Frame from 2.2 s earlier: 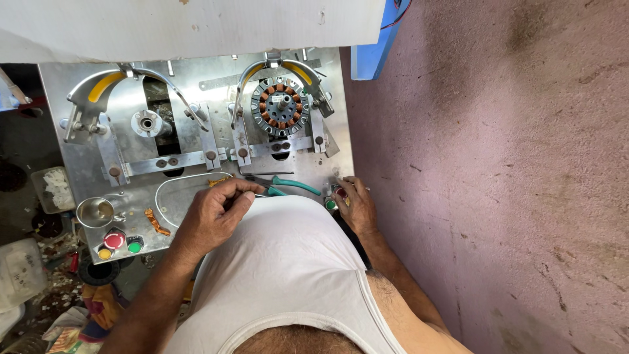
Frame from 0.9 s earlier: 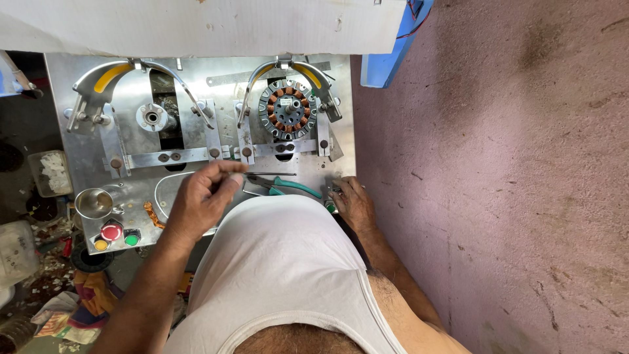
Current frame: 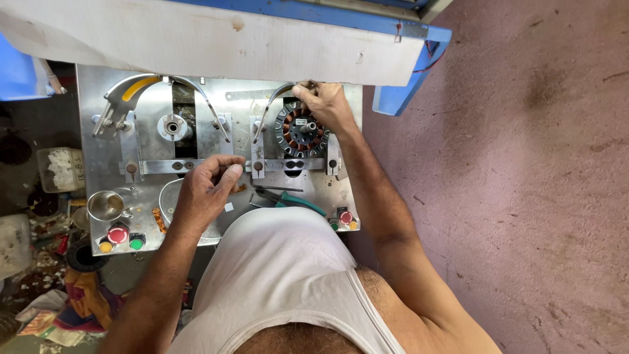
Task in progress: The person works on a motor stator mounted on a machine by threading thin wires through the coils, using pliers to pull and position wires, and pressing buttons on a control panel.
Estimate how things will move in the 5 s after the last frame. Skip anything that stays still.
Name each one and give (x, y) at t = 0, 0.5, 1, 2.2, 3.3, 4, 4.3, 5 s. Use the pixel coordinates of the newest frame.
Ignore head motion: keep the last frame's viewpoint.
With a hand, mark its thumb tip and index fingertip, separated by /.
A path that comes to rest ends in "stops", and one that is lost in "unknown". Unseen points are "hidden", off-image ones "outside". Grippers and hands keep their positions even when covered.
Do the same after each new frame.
thin white wire: (161, 192) (157, 191) (168, 177) (175, 175) stops
left hand: (238, 168)/(240, 162) (248, 158)/(243, 140) (254, 144)/(264, 143) (256, 148)/(267, 150) (268, 157)/(274, 157) (282, 150)/(281, 145) (286, 150)/(290, 143) (286, 150)/(290, 142)
right hand: (298, 90)/(299, 92) (323, 106)/(322, 104) (295, 161)/(296, 154) (325, 145)/(346, 111) (298, 171)/(334, 120) (299, 171)/(333, 117) (302, 167)/(331, 110) (304, 163)/(332, 102)

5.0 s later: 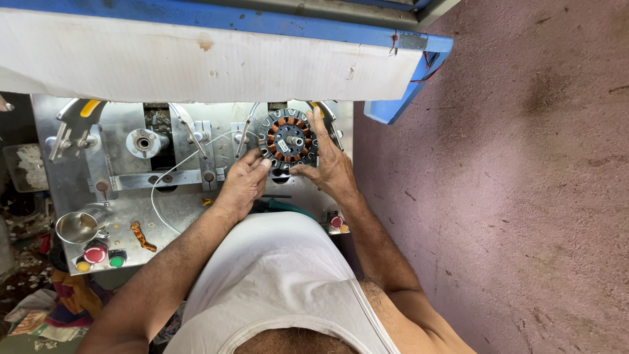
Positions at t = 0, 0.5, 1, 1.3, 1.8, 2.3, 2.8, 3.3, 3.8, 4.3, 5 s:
motor stator with copper coils: (290, 139) (290, 136) (290, 130) (290, 129) (290, 128) (290, 128) (287, 128) (285, 128) (285, 134) (289, 157) (299, 167)
left hand: (268, 161)/(273, 150) (268, 162)/(268, 146) (271, 164)/(270, 146) (274, 165)/(272, 145) (275, 166)/(273, 146) (274, 166)/(272, 147) (274, 166)/(271, 145) (273, 167)/(272, 146) (273, 167)/(272, 146) (270, 171)/(267, 151) (240, 169)/(239, 152)
right hand: (288, 174)/(316, 111) (289, 172)/(321, 115) (294, 169)/(318, 109) (296, 170)/(311, 109) (297, 170)/(311, 108) (296, 170)/(310, 108) (297, 169)/(308, 108) (296, 169)/(308, 108) (297, 168)/(307, 103) (293, 170)/(307, 115) (325, 220)/(332, 208)

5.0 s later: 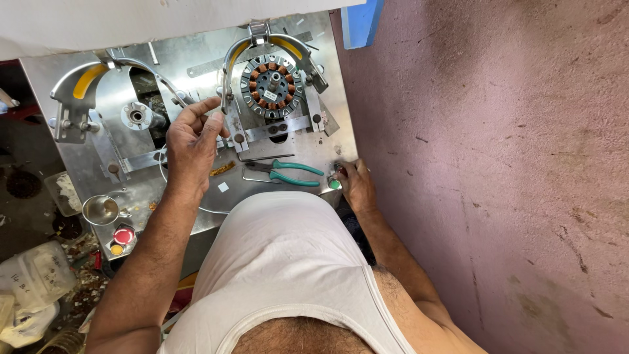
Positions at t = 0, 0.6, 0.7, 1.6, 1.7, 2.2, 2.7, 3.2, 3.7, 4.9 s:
silver hex key: (258, 181) (258, 181) (258, 181) (258, 181) (258, 181) (258, 181) (258, 181) (258, 181) (258, 181) (273, 161)
left hand: (221, 116)/(218, 103) (218, 118)/(217, 106) (217, 118)/(217, 107) (214, 119)/(216, 107) (214, 119)/(214, 106) (217, 117)/(216, 104) (216, 116)/(215, 103) (215, 112)/(209, 94) (203, 146)/(187, 128) (257, 197)/(255, 184)
right hand: (334, 177)/(340, 163) (333, 183)/(342, 159) (333, 185)/(342, 159) (330, 186)/(346, 162) (330, 185)/(345, 162) (337, 176)/(343, 166) (334, 182)/(340, 164) (302, 159)/(300, 152) (323, 128)/(325, 127) (274, 180)/(279, 175)

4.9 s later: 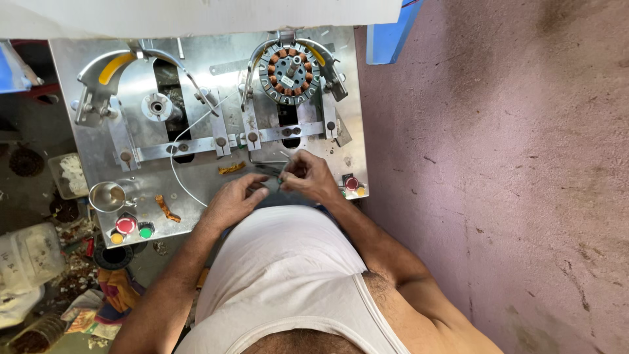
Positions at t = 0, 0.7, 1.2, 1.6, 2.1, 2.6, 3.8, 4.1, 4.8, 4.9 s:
motor stator with copper coils: (289, 73) (289, 73) (275, 72) (277, 69) (280, 71) (279, 70) (280, 70) (281, 71) (293, 72) (293, 75)
silver hex key: (286, 156) (332, 164) (302, 117) (307, 109) (308, 109) (302, 109) (306, 103) (308, 112) stops
left hand: (266, 191)/(264, 178) (306, 135)/(303, 126) (283, 100)/(277, 92) (287, 99)/(271, 85) (286, 100)/(273, 84) (282, 99)/(275, 85) (292, 102)/(294, 97) (292, 101)/(297, 100) (291, 114)/(262, 61) (291, 113)/(262, 63)
right hand: (285, 176)/(290, 172) (336, 184)/(335, 177) (303, 132)/(306, 123) (306, 120)/(309, 112) (306, 123)/(309, 116) (304, 124)/(306, 114) (311, 106)/(305, 111) (309, 126)/(315, 112) (308, 121)/(319, 111) (310, 119)/(322, 108)

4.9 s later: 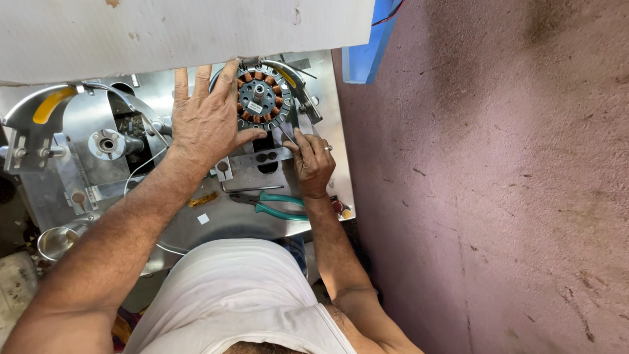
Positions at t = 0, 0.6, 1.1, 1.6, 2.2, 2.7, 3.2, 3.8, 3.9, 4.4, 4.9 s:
motor stator with copper coils: (259, 97) (260, 99) (258, 95) (260, 94) (259, 87) (264, 91) (250, 156) stops
silver hex key: (285, 134) (286, 136) (282, 135) (282, 132) (284, 129) (285, 125) (280, 190) (278, 210) stops
left hand: (263, 136)/(229, 84) (266, 141)/(233, 84) (266, 139)/(233, 83) (265, 137)/(232, 78) (266, 138)/(231, 74) (271, 133)/(239, 71) (252, 214)/(246, 189) (263, 223)/(266, 204) (263, 226)/(269, 206) (265, 232)/(265, 213) (258, 232)/(256, 214)
right hand: (285, 142)/(297, 129) (290, 142)/(301, 133) (288, 139)/(293, 145) (289, 140)/(285, 147) (291, 136)/(285, 148) (291, 131)/(291, 143) (293, 202)/(293, 203) (314, 229)/(323, 219) (320, 237)/(325, 218) (323, 237)/(340, 225) (335, 252)/(343, 239)

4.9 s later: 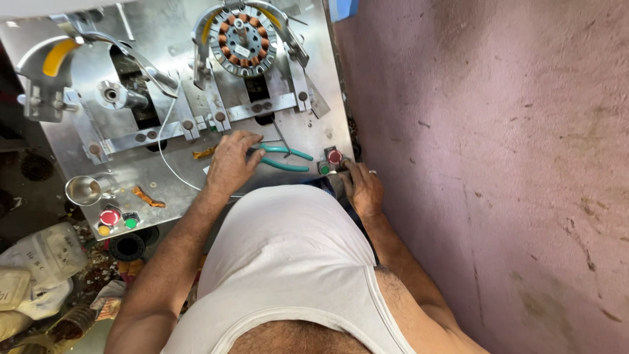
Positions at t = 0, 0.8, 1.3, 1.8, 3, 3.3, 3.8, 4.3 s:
motor stator with copper coils: (243, 41) (243, 41) (243, 41) (249, 56) (254, 64) (256, 65) (258, 67) (259, 70)
left hand: (264, 154)/(260, 138) (255, 144)/(248, 129) (256, 115)/(243, 102) (261, 108)/(248, 93) (262, 109)/(248, 96) (262, 108)/(249, 96) (262, 108)/(250, 96) (250, 119)/(247, 107)
right hand: (340, 174)/(347, 162) (337, 168)/(348, 153) (326, 153)/(336, 135) (304, 133)/(311, 109) (331, 162)/(331, 146) (331, 163)/(332, 145) (332, 163)/(332, 145) (310, 107)/(313, 98)

